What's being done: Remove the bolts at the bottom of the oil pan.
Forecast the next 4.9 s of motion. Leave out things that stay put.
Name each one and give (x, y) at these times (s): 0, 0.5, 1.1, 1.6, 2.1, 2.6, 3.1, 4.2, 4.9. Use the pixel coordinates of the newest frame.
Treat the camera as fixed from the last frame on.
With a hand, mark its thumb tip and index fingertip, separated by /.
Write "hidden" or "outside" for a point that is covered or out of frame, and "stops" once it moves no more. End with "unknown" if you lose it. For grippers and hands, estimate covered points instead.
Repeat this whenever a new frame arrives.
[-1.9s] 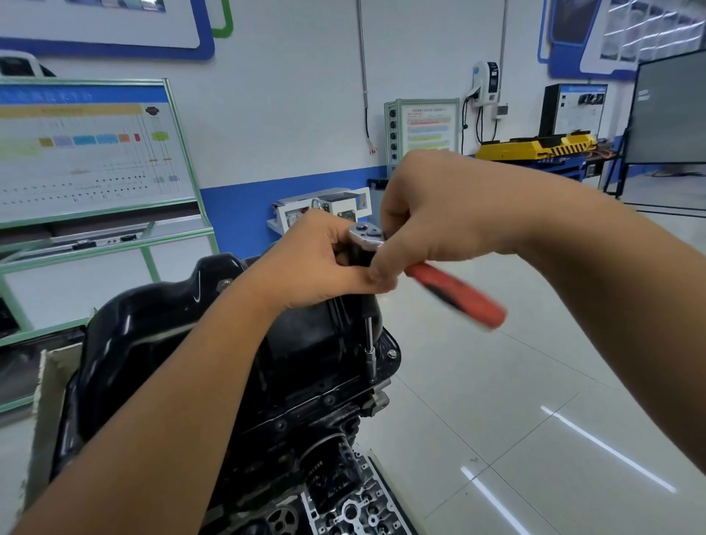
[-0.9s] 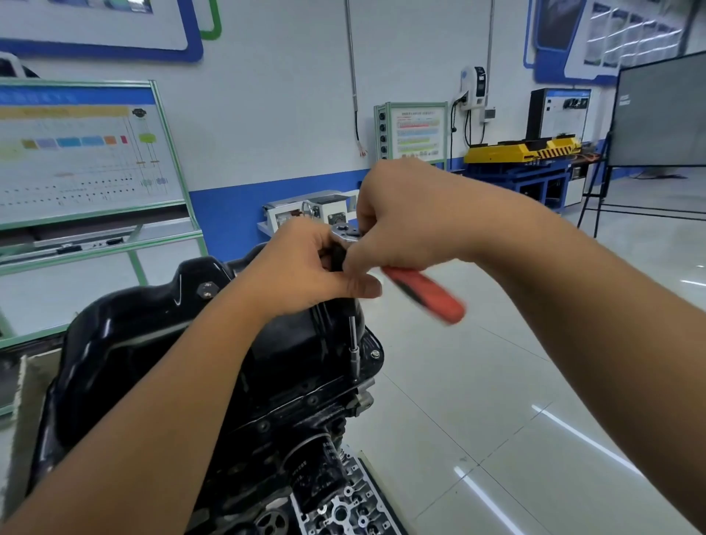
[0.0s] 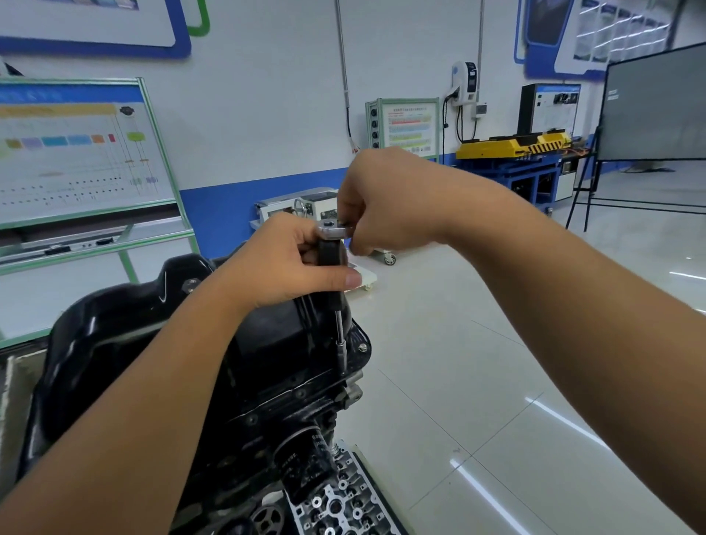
red-handled ratchet wrench with socket extension: (333, 242) (340, 241) (328, 240) (335, 241) (337, 240) (338, 250) (362, 259) (411, 247) (436, 253)
left hand: (361, 279)/(349, 258) (358, 276)/(354, 253) (366, 280)/(356, 259) (363, 292)/(351, 262) (364, 287)/(354, 262) (346, 403)/(359, 403) (355, 388)/(349, 410) (353, 358)/(364, 369) (362, 358)/(367, 369)
right hand: (353, 238)/(346, 237) (365, 224)/(357, 235) (335, 260)/(368, 255) (355, 245)/(352, 245) (344, 244)/(326, 226) (321, 254)/(327, 248) (329, 294)/(334, 272) (373, 278)/(386, 263) (395, 276)/(411, 266)

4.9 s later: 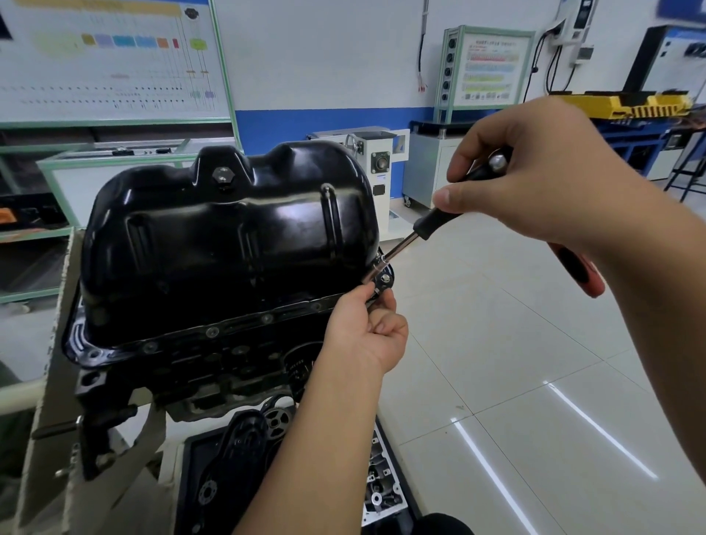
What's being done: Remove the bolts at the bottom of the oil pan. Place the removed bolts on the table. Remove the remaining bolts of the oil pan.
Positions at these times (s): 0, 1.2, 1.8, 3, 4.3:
red-handled ratchet wrench with socket extension: (485, 172) (443, 163) outside outside (443, 153)
handful of small metal bolts: hidden (283, 302) outside hidden hidden
left hand: (382, 287)/(385, 297) (276, 265)/(303, 246) outside unknown
right hand: (433, 193)/(453, 184) (384, 167)/(408, 167) outside outside (477, 153)/(464, 161)

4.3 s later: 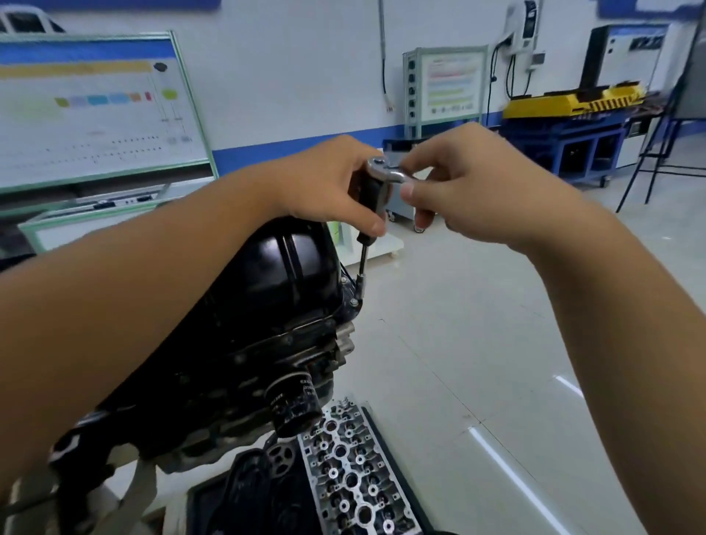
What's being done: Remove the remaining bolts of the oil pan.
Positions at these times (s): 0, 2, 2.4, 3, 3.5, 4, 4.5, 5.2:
red-handled ratchet wrench with socket extension: (377, 183) (352, 217) (346, 225) (342, 169) (359, 175) (363, 172) (353, 164) (378, 177)
right hand: (406, 181)/(397, 189) (319, 138)/(358, 152) (302, 135)/(356, 155) (376, 188)/(372, 196) (375, 156)/(358, 156) (367, 158)/(365, 151) (352, 164)/(359, 153) (395, 147)/(374, 151)

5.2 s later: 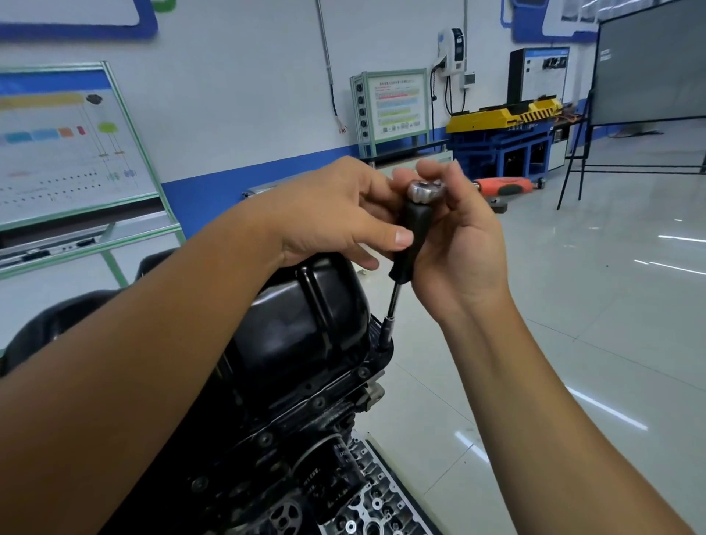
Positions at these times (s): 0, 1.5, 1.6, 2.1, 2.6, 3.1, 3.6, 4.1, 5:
red-handled ratchet wrench with socket extension: (420, 204) (408, 199) (391, 196) (379, 192) (380, 190) (396, 199) (372, 191) (382, 195) (383, 192)
left hand: (408, 243)/(420, 225) (414, 249)/(417, 211) (410, 242)/(420, 203) (396, 239)/(409, 224) (403, 248)/(411, 228) (408, 253)/(415, 234) (395, 245)/(406, 230) (395, 246)/(401, 229) (404, 233)/(397, 216)
right hand: (436, 169)/(414, 176) (427, 170)/(405, 175) (406, 178)/(402, 171) (390, 189)/(396, 178) (385, 195)/(395, 179) (403, 180)/(401, 168) (384, 191)/(388, 173) (401, 179)/(409, 164) (399, 170)/(396, 168)

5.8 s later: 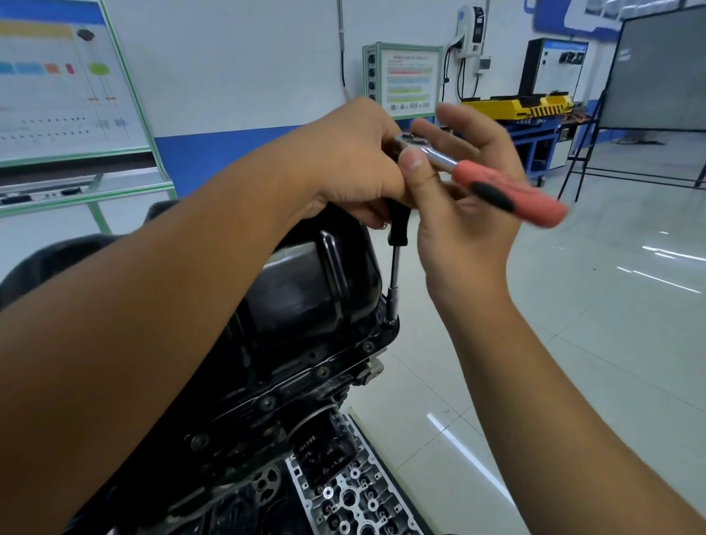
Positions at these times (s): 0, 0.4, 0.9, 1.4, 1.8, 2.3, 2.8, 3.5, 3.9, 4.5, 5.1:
red-handled ratchet wrench with socket extension: (400, 152) (425, 156) (400, 153) (421, 161) (404, 163) (408, 163) (417, 163) (424, 160) (415, 160) (412, 161) (410, 160)
left hand: (417, 204)/(416, 188) (425, 207)/(417, 194) (426, 192)/(403, 178) (420, 203)/(421, 182) (422, 206)/(412, 169) (423, 207)/(407, 187) (421, 214)/(397, 200) (422, 214)/(415, 196) (422, 209)/(425, 184) (438, 206)/(416, 178) (413, 205)/(408, 183)
right hand: (413, 157)/(441, 126) (433, 159)/(466, 136) (413, 146)/(426, 129) (425, 143)/(446, 142) (414, 140)/(396, 128) (420, 131)/(407, 123) (437, 133)/(418, 128) (442, 136)/(413, 143) (432, 134)/(406, 147) (417, 149)/(424, 148) (417, 139)/(405, 146)

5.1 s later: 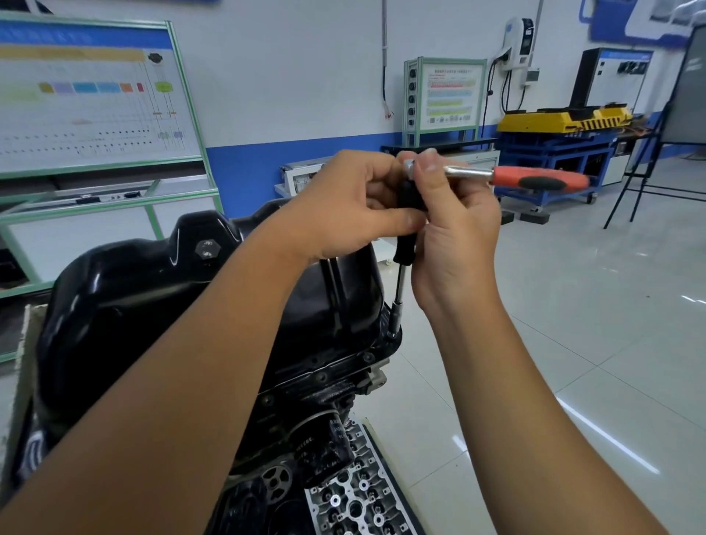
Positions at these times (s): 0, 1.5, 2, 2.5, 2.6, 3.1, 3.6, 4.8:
red-handled ratchet wrench with socket extension: (410, 181) (418, 180) (419, 182) (419, 182) (417, 181) (426, 183) (418, 182) (411, 181)
left hand: (412, 223)/(410, 202) (430, 225)/(414, 215) (431, 226)/(417, 214) (428, 226)/(416, 211) (431, 224)/(416, 212) (433, 231)/(411, 220) (439, 229)/(418, 210) (425, 233)/(424, 207)
right hand: (415, 162)/(407, 168) (430, 160)/(410, 172) (434, 161)/(409, 173) (428, 166)/(424, 172) (423, 170)/(421, 174) (439, 162)/(422, 174) (424, 171)/(427, 175) (415, 170)/(414, 171)

